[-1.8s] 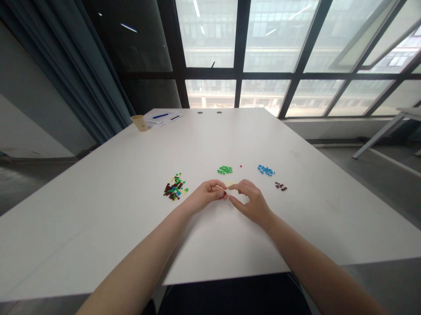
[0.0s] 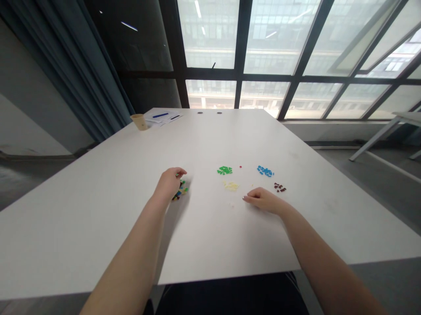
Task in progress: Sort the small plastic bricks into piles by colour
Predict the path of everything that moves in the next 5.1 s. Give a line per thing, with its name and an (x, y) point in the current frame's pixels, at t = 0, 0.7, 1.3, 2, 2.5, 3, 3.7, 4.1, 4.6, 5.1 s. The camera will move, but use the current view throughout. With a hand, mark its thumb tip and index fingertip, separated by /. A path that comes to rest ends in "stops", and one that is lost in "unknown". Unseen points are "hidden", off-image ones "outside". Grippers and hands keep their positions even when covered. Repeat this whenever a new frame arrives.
small green brick: (186, 190) (200, 186) (213, 183) (217, 187) (220, 186) (220, 164) hidden hidden hidden hidden
left hand: (184, 177)/(187, 176) (191, 187)/(191, 187) (212, 182)/(215, 183) (217, 187)/(219, 186) (220, 186)/(223, 187) (207, 175)/(208, 176) (187, 166)/(186, 166) stops
right hand: (244, 197)/(259, 201) (248, 198)/(263, 201) (248, 197)/(262, 200) (248, 192)/(259, 198) (223, 189)/(219, 187) (223, 164)/(220, 163) (223, 165)/(220, 166) (217, 167)/(213, 168) stops

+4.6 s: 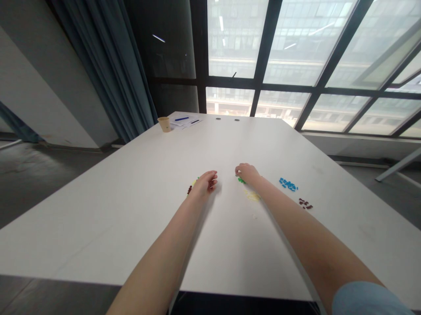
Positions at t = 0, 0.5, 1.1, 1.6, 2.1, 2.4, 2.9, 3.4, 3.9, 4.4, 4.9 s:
small pale yellow brick: hidden hidden hidden hidden hidden hidden hidden hidden (237, 188) (253, 193) (253, 198)
left hand: (217, 173)/(216, 172) (217, 173)/(215, 173) (216, 173)/(215, 172) (210, 171)/(210, 171) (206, 195)/(208, 193) (206, 195)/(207, 194) (207, 191)/(208, 193) (212, 187)/(213, 188) (238, 188)/(238, 188) (254, 196)/(253, 192) (251, 198)/(249, 192)
right hand: (238, 173)/(236, 175) (238, 173)/(236, 174) (240, 174)/(237, 176) (243, 174)/(239, 177) (268, 187)/(264, 189) (273, 188)/(269, 190) (270, 192)/(266, 194) (270, 193)/(265, 195) (270, 194)/(265, 195) (262, 197)/(256, 193) (256, 199)/(252, 199)

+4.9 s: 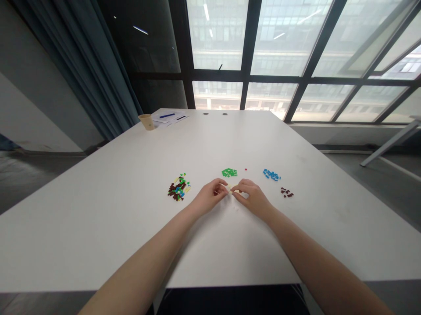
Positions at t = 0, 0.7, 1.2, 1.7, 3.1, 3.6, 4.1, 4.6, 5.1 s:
small pale yellow brick: hidden hidden hidden hidden (230, 194) (242, 193) hidden hidden hidden
left hand: (228, 192)/(228, 186) (222, 188)/(223, 185) (188, 185)/(191, 184) (192, 185)/(191, 187) (230, 195)/(228, 195) (222, 182)/(220, 184) (224, 184)/(221, 185) (188, 171)/(187, 173) (188, 190)/(186, 189)
right hand: (234, 193)/(231, 193) (240, 196)/(233, 198) (252, 186)/(244, 186) (254, 186)/(245, 186) (234, 194)/(232, 193) (245, 193)/(244, 193) (241, 196)/(238, 194) (264, 174)/(277, 184) (260, 176)/(274, 186)

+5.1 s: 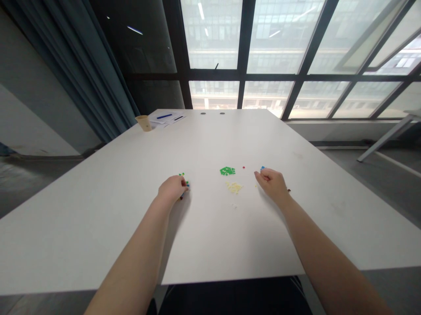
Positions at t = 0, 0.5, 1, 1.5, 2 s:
left hand: (187, 189)/(185, 189) (187, 184)/(188, 184) (221, 185)/(219, 181) (225, 191)/(227, 189) (224, 192)/(222, 184)
right hand: (257, 173)/(270, 182) (256, 174)/(269, 182) (252, 177)/(266, 184) (245, 181)/(258, 189) (246, 181)/(259, 188)

